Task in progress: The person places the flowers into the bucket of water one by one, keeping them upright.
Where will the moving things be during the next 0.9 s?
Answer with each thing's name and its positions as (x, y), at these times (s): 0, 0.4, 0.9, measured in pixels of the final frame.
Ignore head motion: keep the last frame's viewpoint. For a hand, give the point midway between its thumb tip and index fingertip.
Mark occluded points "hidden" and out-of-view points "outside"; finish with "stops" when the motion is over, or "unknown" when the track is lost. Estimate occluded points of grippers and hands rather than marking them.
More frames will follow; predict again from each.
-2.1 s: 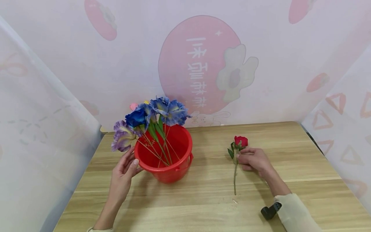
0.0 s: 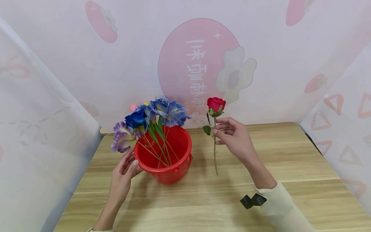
red rose: (215, 122) (200, 111) (181, 104)
right hand: (207, 127) (192, 118) (174, 111)

